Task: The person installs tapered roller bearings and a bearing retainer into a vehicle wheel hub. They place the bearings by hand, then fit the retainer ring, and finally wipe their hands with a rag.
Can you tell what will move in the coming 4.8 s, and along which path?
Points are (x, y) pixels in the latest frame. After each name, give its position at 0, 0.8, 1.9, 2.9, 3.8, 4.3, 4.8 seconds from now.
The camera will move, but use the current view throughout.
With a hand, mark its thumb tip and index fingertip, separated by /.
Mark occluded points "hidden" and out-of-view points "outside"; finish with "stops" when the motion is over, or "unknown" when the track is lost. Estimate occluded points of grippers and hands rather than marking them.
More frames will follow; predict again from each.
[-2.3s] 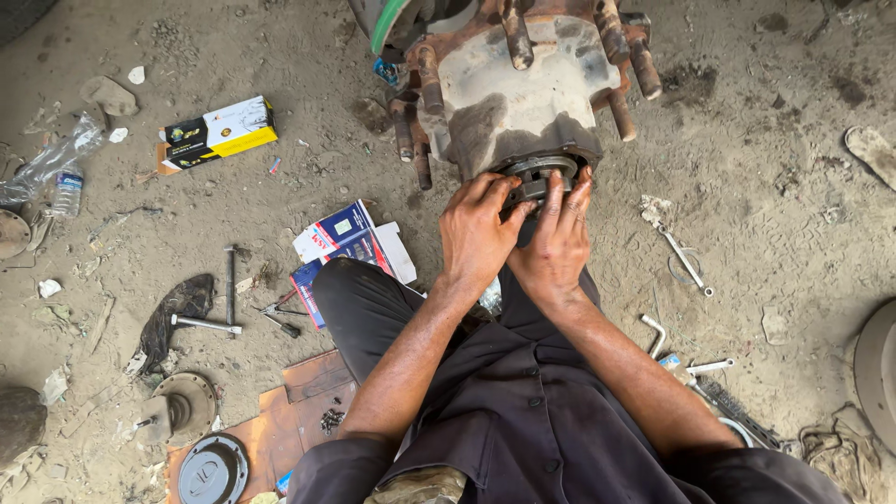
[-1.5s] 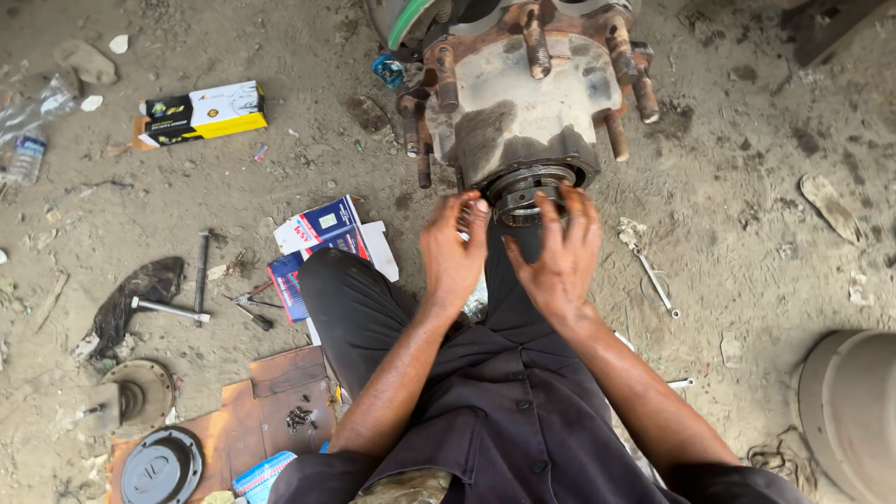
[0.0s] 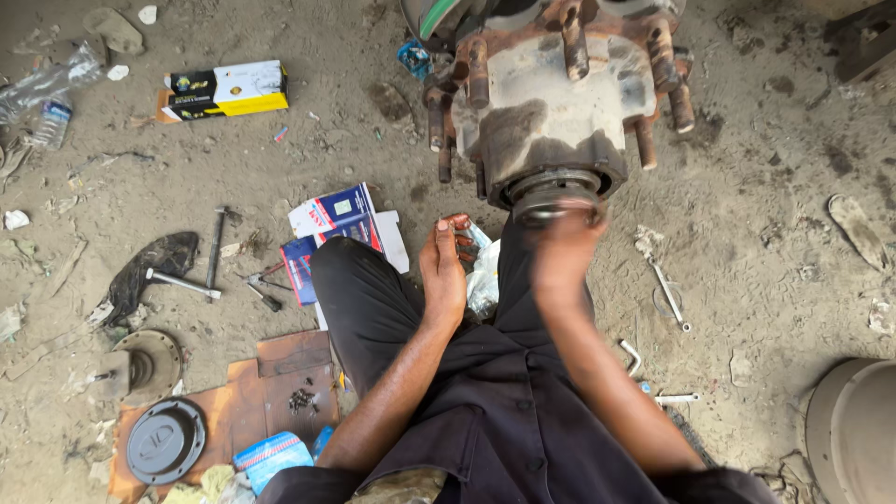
left hand: (440, 223)/(466, 221) (439, 221)/(465, 218) (443, 215)/(467, 213) (433, 219)/(457, 217) (439, 220)/(465, 219) (442, 224)/(468, 225) (488, 221)/(502, 223)
right hand: (537, 202)/(581, 190) (520, 217)/(570, 187) (589, 203)/(536, 208) (540, 228)/(553, 206) (531, 234)/(582, 203) (520, 194)/(589, 184) (549, 205)/(576, 197)

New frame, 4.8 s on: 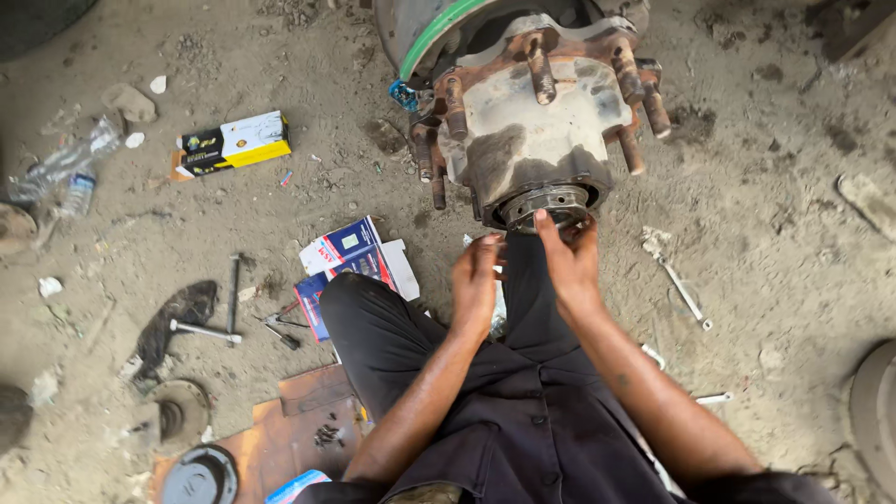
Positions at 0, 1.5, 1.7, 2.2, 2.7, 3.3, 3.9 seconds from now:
steel bearing retainer ring: (546, 211) (527, 214) (527, 208) (527, 214) (515, 219) (523, 234) (538, 216)
left hand: (484, 242)/(499, 242) (572, 209)/(533, 222) (550, 212)/(523, 210) (512, 215)/(496, 226) (508, 219)/(486, 233) (511, 229)/(516, 222) (517, 218)/(511, 203)
right hand: (540, 220)/(568, 210) (569, 221)/(534, 232) (589, 215)/(523, 229) (558, 194)/(539, 207) (559, 203)/(527, 215) (569, 220)/(530, 235) (590, 208)/(523, 238)

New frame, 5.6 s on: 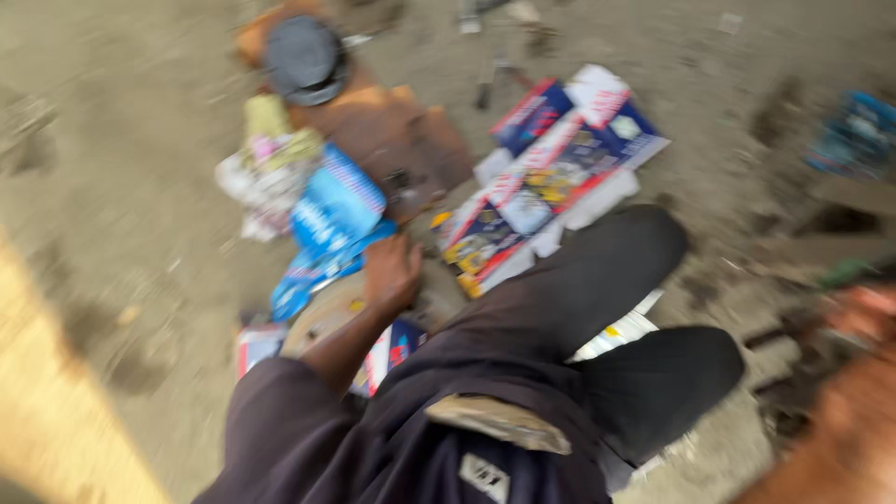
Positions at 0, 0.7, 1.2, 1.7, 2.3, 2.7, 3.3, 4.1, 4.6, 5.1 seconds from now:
stained pale pink rag: (444, 452) (444, 452) (444, 452) (444, 452) (444, 452) (444, 452) (444, 452) (456, 443) outside outside
left hand: (420, 247)/(407, 235) (418, 247)/(408, 228) (407, 247)/(387, 232) (428, 430)/(405, 413) (241, 427)/(215, 420) (290, 291)/(277, 275) (55, 406)/(50, 396) outside outside outside

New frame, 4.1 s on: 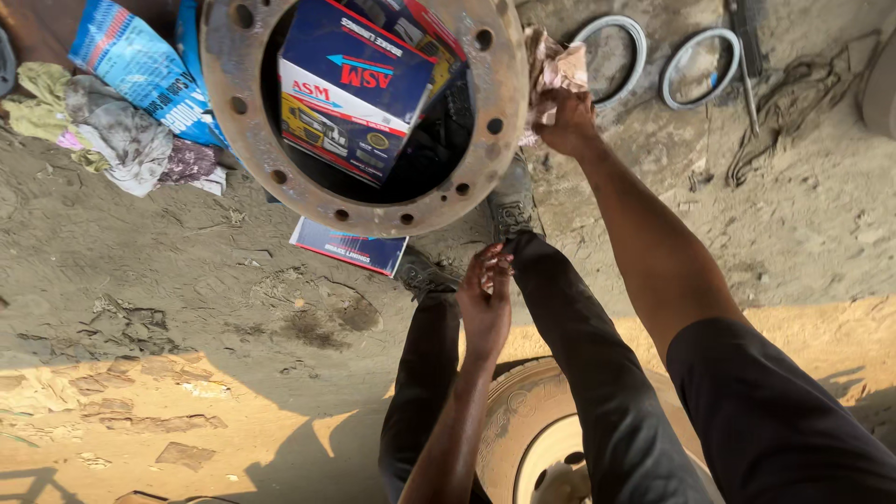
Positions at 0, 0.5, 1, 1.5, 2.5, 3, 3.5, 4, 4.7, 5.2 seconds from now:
stained pale pink rag: (554, 73) (656, 369) (598, 413) (548, 426) outside outside outside (278, 426) (275, 293) (291, 295)
bunch of white, yellow and purple rags: (115, 136) (115, 136) (115, 136) (115, 136) (115, 136) (115, 136) (115, 136) (115, 136) (126, 129) (129, 219)
left hand: (500, 266)/(498, 248) (597, 299)/(572, 238) (591, 412)/(555, 334) (474, 303)/(493, 298) outside/(426, 444) outside/(431, 470) outside/(289, 439) (244, 323)/(231, 232) (171, 137)/(86, 117) (162, 240)/(117, 209)
right hand: (535, 132)/(543, 100) (661, 309)/(670, 285) (609, 374)/(545, 326) outside/(525, 418) (456, 491)/(430, 415) (398, 447)/(410, 432) (414, 344)/(386, 336) (359, 349)/(354, 307) (333, 274)/(341, 273) (308, 283)/(322, 236)

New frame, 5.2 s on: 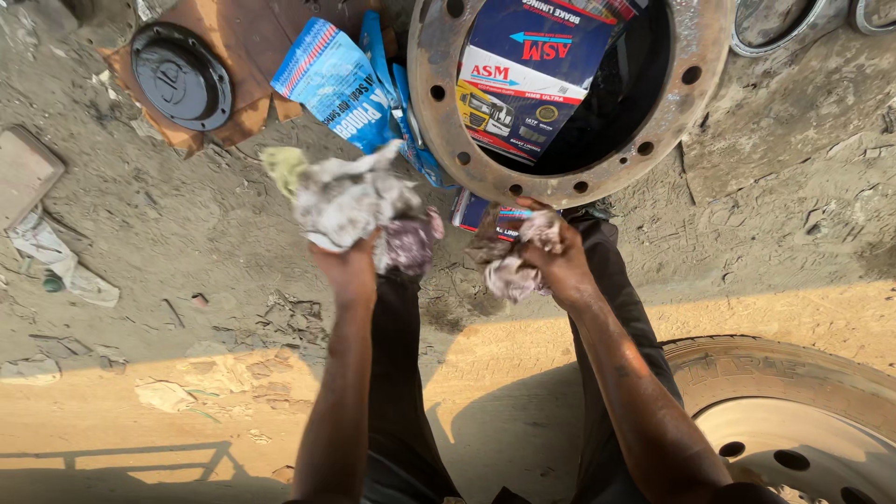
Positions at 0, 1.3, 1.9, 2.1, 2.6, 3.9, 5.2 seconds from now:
stained pale pink rag: (517, 256) (677, 239) (673, 241) (671, 239) (677, 225) (662, 234) (701, 221)
bunch of white, yellow and purple rags: (353, 203) (730, 181) (729, 181) (732, 179) (734, 164) (710, 162) (771, 142)
blue ASM brake lining box with open flap: (529, 77) (479, 72) (494, 101) (496, 102) (514, 105) (559, 104) (610, 154)
left hand: (375, 221)/(340, 197) (543, 105)/(548, 86) (543, 131)/(555, 106) (541, 133)/(553, 101) (549, 132)/(546, 123) (608, 90)/(604, 74) (559, 230)/(528, 213)
right hand: (515, 248)/(520, 204) (716, 199)/(747, 184) (715, 203)/(747, 183) (711, 196)/(742, 177) (719, 187)/(747, 168) (691, 187)/(715, 161) (733, 171)/(758, 139)

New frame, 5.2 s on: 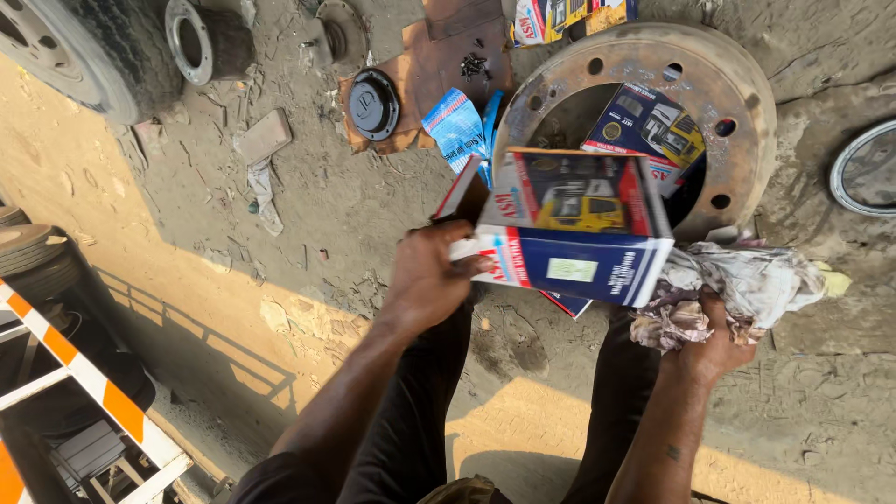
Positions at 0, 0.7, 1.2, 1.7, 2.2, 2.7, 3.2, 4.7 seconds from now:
stained pale pink rag: (669, 322) (751, 355) (606, 296) (610, 292) (604, 286) (610, 295) (612, 296) (576, 275)
bunch of white, yellow and purple rags: (756, 277) (798, 309) (665, 251) (662, 242) (660, 239) (668, 246) (661, 243) (645, 225)
blue ASM brake lining box with open flap: (567, 227) (433, 190) (456, 230) stops
blue ASM brake lining box: (647, 133) (647, 133) (650, 130) (659, 138) (663, 147) (668, 151) (657, 150) (434, 161)
left hand: (493, 257)/(481, 240) (436, 204)/(428, 200) (630, 117)/(599, 87) (646, 133)/(613, 93) (636, 122)/(611, 114) (641, 136)/(621, 129) (647, 161)/(618, 130) (464, 155)/(427, 144)
right hand: (705, 287)/(748, 271) (808, 359)/(823, 341) (635, 272)/(699, 270) (631, 264)/(685, 247) (628, 262)/(677, 246) (631, 267)/(682, 251) (631, 264)/(687, 246) (598, 258)/(672, 249)

